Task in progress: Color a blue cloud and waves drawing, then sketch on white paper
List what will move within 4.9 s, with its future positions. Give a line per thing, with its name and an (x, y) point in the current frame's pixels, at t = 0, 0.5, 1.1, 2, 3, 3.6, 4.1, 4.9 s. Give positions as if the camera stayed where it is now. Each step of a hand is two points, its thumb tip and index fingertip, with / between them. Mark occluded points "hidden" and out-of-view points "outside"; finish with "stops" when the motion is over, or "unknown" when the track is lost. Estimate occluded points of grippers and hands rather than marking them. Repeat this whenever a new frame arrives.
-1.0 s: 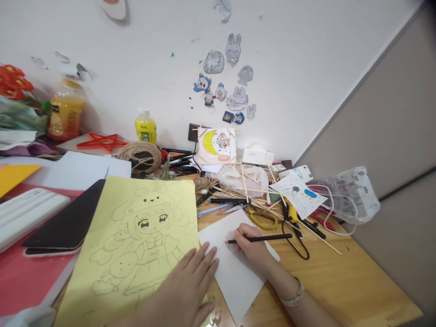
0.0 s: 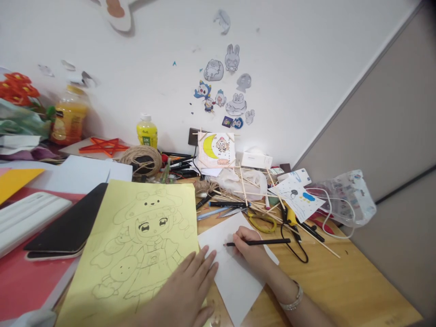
black pencil: (258, 243) (257, 243) (266, 232) (273, 238) (252, 249) stops
white sketch paper: (237, 266) (237, 266) (232, 261) (233, 260) (227, 260) stops
left hand: (206, 305)/(218, 268) (206, 304)/(219, 266) (207, 308)/(218, 265) (209, 304)/(212, 260) stops
right hand: (234, 235)/(239, 248) (234, 234)/(240, 248) (243, 220)/(249, 234) (248, 218)/(249, 226) (229, 237)/(234, 249) stops

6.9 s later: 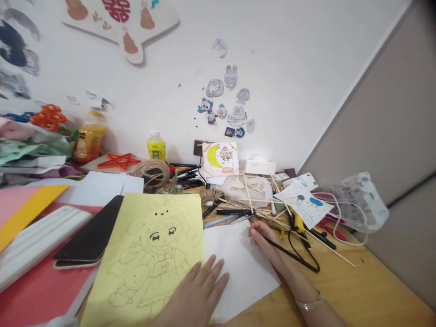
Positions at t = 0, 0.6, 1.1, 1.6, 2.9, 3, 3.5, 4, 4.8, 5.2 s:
black pencil: (279, 247) (277, 240) (277, 240) (277, 238) (275, 242) (276, 241) (275, 240) (274, 238) stops
right hand: (253, 227)/(253, 235) (250, 235)/(259, 246) (251, 235)/(259, 245) (251, 234)/(259, 244) (247, 236)/(254, 246) (247, 235)/(254, 246) (247, 236)/(254, 246) (250, 235)/(257, 246) (254, 234)/(260, 243) (254, 234)/(260, 244)

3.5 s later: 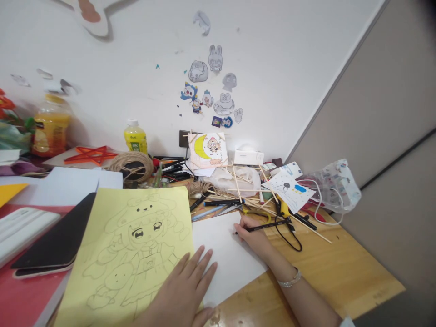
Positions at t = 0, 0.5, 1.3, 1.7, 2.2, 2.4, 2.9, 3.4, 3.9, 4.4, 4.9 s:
black pencil: (262, 227) (261, 225) (262, 223) (263, 224) (260, 224) (261, 222) (259, 223) (259, 228) (277, 247) (275, 236) (275, 243)
left hand: (208, 307)/(217, 267) (208, 306)/(217, 267) (210, 305)/(218, 267) (208, 306)/(217, 267) (210, 305)/(217, 267) (209, 306)/(217, 267) (210, 305)/(217, 266) (212, 315)/(219, 268) (212, 309)/(220, 269) (207, 308)/(220, 268) (210, 313)/(219, 270)
right hand: (235, 225)/(242, 234) (238, 224)/(245, 234) (243, 223)/(248, 231) (242, 223)/(248, 232) (241, 224)/(247, 232) (242, 225)/(248, 232) (241, 223)/(247, 231) (239, 222)/(244, 233) (242, 233)/(246, 240) (246, 225)/(254, 238) (243, 229)/(249, 239)

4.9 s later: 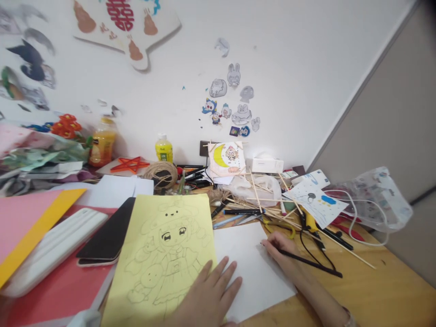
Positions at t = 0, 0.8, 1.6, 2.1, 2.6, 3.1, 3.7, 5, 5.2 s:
black pencil: (301, 259) (300, 254) (297, 255) (299, 252) (297, 268) (277, 259) (273, 263) (273, 258) (274, 258)
left hand: (233, 326)/(241, 281) (230, 326)/(243, 282) (226, 320)/(241, 281) (230, 320)/(243, 281) (226, 302)/(241, 281) (231, 323)/(241, 280) (225, 325)/(242, 279) outside/(243, 280) outside/(243, 280)
right hand: (265, 240)/(271, 251) (267, 239)/(276, 253) (266, 239)/(267, 249) (267, 239)/(272, 251) (265, 248)/(260, 243) (250, 247)/(261, 263) (247, 250)/(253, 265) (247, 251)/(259, 267) (249, 252)/(261, 265)

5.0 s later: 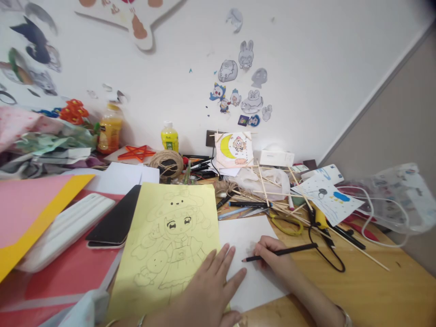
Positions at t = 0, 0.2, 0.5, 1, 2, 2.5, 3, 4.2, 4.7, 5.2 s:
black pencil: (280, 253) (281, 252) (282, 251) (284, 255) (282, 252) (282, 251) (282, 250) (283, 250) (298, 243) (305, 242)
left hand: (232, 316)/(247, 271) (232, 315)/(247, 272) (231, 313)/(247, 272) (233, 315)/(247, 272) (232, 310)/(247, 271) (231, 311)/(247, 271) (231, 308)/(247, 271) (230, 307)/(247, 270) (232, 306)/(247, 271) (239, 319)/(246, 270)
right hand: (253, 243)/(265, 260) (255, 244)/(266, 258) (257, 244)/(266, 258) (256, 241)/(265, 258) (256, 239)/(263, 256) (257, 240)/(264, 255) (257, 242)/(265, 257) (258, 239)/(264, 255) (275, 224)/(273, 236) (277, 225)/(273, 241)

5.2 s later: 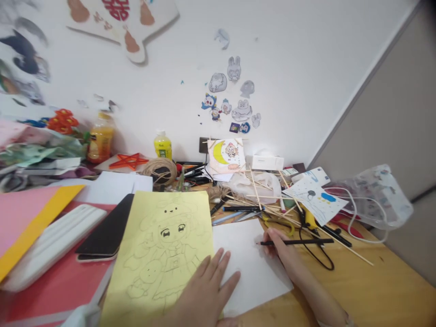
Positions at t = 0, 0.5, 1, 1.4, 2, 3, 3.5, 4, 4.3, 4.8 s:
black pencil: (294, 243) (295, 247) (292, 247) (290, 252) (291, 249) (291, 250) (289, 250) (289, 252) (289, 251) (293, 252)
right hand: (268, 228)/(266, 244) (259, 235)/(266, 249) (261, 237)/(268, 250) (260, 238)/(268, 252) (260, 239)/(269, 254) (261, 242)/(270, 257) (261, 246)/(271, 259) (259, 249)/(270, 263) (261, 249)/(272, 261) (263, 238)/(271, 253)

